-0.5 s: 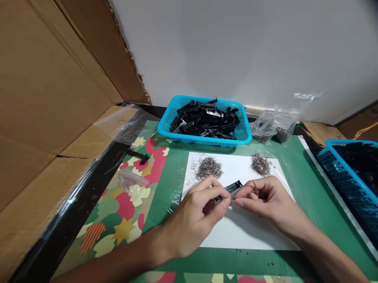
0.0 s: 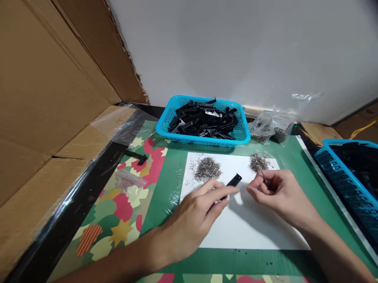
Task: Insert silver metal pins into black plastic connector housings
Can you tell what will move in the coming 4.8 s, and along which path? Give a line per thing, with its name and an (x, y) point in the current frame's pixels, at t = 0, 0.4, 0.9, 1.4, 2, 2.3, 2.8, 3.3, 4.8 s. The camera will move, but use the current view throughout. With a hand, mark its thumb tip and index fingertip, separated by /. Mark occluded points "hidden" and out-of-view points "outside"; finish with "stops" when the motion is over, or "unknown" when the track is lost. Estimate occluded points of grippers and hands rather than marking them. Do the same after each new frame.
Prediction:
black plastic connector housing: (230, 186) (232, 204) (232, 206) (232, 206) (233, 205) (234, 205) (235, 205) (230, 209) (226, 215)
thin metal push tool: (263, 178) (256, 184) (253, 183) (256, 185) (263, 196) (261, 188) (262, 190) (263, 194) hidden
left hand: (228, 202)/(239, 188) (237, 216)/(241, 202) (240, 218)/(243, 205) (237, 215)/(244, 205) (239, 217)/(243, 203) (235, 215)/(243, 202) (232, 213)/(244, 202) (241, 218)/(242, 213) (234, 227)/(236, 225)
right hand: (246, 192)/(251, 198) (247, 199)/(254, 206) (246, 198)/(253, 206) (243, 197)/(253, 208) (271, 176)/(251, 196) (254, 169)/(252, 196) (252, 174)/(252, 200) (270, 169)/(250, 193) (220, 177)/(221, 177)

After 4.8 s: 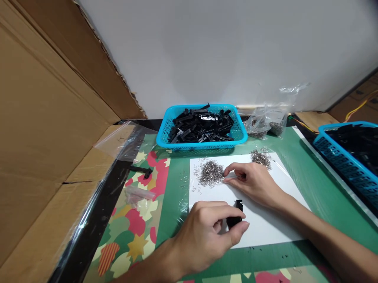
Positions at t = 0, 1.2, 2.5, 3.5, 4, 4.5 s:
black plastic connector housing: (236, 215) (233, 210) (222, 176) (216, 180) (211, 177) (205, 175)
thin metal push tool: hidden hidden (252, 177) (243, 171) (242, 172) (245, 174)
left hand: (245, 225)/(247, 223) (240, 216)/(243, 218) (220, 185)/(226, 188) (225, 188)/(220, 191) (220, 187)/(222, 192) (216, 182)/(214, 186)
right hand: (225, 178)/(226, 178) (229, 179)/(227, 181) (229, 185)/(230, 187) (220, 189)/(222, 179) (218, 187)/(230, 187) (218, 189)/(217, 193)

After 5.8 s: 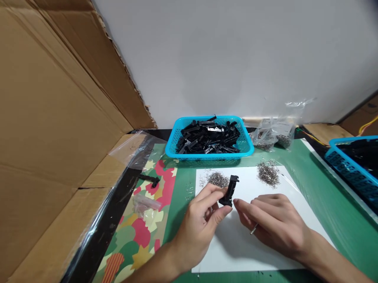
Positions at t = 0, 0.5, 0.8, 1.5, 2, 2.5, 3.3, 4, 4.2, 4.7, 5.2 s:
black plastic connector housing: (230, 191) (231, 194) (230, 192) (231, 194) (236, 199) (243, 217) (236, 226) (235, 227) (233, 224) (234, 201) (253, 195)
thin metal push tool: (255, 229) (253, 236) (255, 237) (252, 224) (259, 213) (254, 210) (246, 206) (248, 212) (245, 209) hidden hidden
left hand: (231, 205)/(233, 205) (228, 207)/(239, 195) (225, 209)/(233, 190) (226, 205)/(236, 196) (232, 212)/(232, 192) (240, 223)/(240, 218) (240, 229)/(244, 228) (233, 228)/(241, 233) (234, 226)/(240, 230) (229, 204)/(225, 194) unknown
right hand: (247, 210)/(236, 211) (250, 219)/(233, 207) (249, 215)/(234, 214) (246, 207)/(232, 210) (245, 203)/(237, 207) (259, 186)/(241, 198) (237, 193)/(244, 219) (243, 203)/(243, 225) (240, 200)/(243, 223) (240, 189)/(230, 195) (265, 199)/(263, 200)

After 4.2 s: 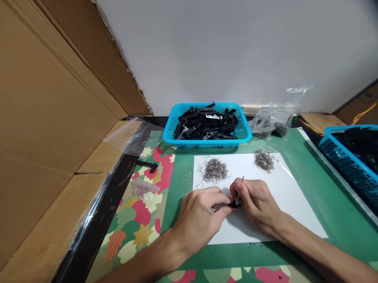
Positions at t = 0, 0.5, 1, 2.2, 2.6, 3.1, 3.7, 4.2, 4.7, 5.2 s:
black plastic connector housing: (228, 205) (229, 184) (248, 178) hidden hidden hidden hidden hidden hidden hidden
black plastic connector housing: hidden hidden hidden hidden (235, 116) (236, 196) (228, 190) (211, 170) (212, 171) (221, 175)
left hand: (228, 207)/(234, 210) (225, 187)/(221, 179) unknown
right hand: (236, 182)/(237, 203) (236, 172)/(226, 178) (258, 183)/(256, 183) (223, 119)/(224, 113) (237, 116)/(238, 118) (232, 181)/(252, 197) (238, 169)/(239, 172) (232, 172)/(232, 175) (236, 170)/(236, 177) (228, 187)/(227, 193)

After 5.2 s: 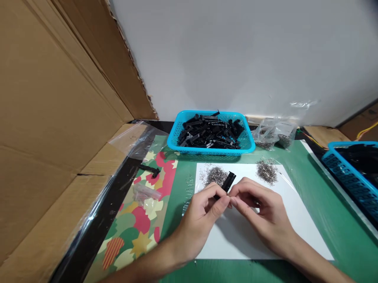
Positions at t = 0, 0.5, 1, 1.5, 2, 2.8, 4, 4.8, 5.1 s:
black plastic connector housing: (225, 186) (229, 188) (226, 189) (224, 190) (225, 184) (225, 182) (231, 190) (236, 189) (236, 189)
thin metal push tool: hidden hidden hidden (255, 218) (262, 220) (258, 205) (258, 238) (264, 231) (266, 226)
left hand: (231, 196)/(229, 212) (235, 203)/(230, 210) (230, 201)/(223, 214) (222, 202)/(221, 215) (224, 200)/(227, 208) (225, 199)/(228, 206) (232, 205)/(231, 192) (235, 205)/(236, 190) (231, 198)/(238, 191)
right hand: (232, 198)/(231, 205) (235, 211)/(229, 212) (230, 208)/(229, 215) (230, 210)/(228, 220) (238, 203)/(230, 207) (234, 199)/(231, 205) (250, 211)/(235, 205) (242, 206)/(236, 205) (242, 205)/(235, 196)

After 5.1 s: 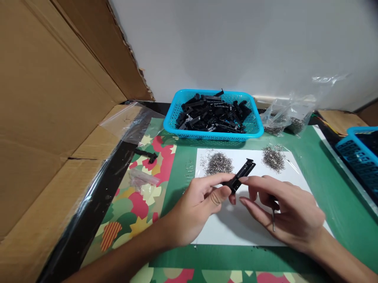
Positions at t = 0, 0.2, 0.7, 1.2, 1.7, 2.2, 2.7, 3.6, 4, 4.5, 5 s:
black plastic connector housing: (240, 176) (244, 181) (241, 185) (236, 192) (239, 195) (240, 197) (238, 196) (225, 178) (227, 184) (229, 175) (222, 176)
thin metal push tool: (273, 218) (274, 212) (271, 208) (261, 202) (245, 190) (241, 195) hidden hidden hidden hidden hidden
left hand: (235, 186)/(241, 178) (233, 186)/(247, 190) (230, 192)/(232, 182) (229, 195)/(235, 192) (231, 198)/(234, 198) (225, 194)/(233, 204) (219, 195)/(232, 202) (222, 183)/(223, 175) (223, 187)/(228, 178) (223, 187)/(227, 180) (225, 185)/(223, 184)
right hand: (246, 193)/(239, 184) (252, 188)/(240, 187) (252, 186)/(243, 187) (290, 176)/(251, 200) (245, 157)/(246, 197) (242, 160)/(248, 199) (230, 174)/(249, 208) (264, 160)/(262, 160) (269, 164)/(259, 163) (261, 171)/(256, 172) (256, 172)/(254, 178)

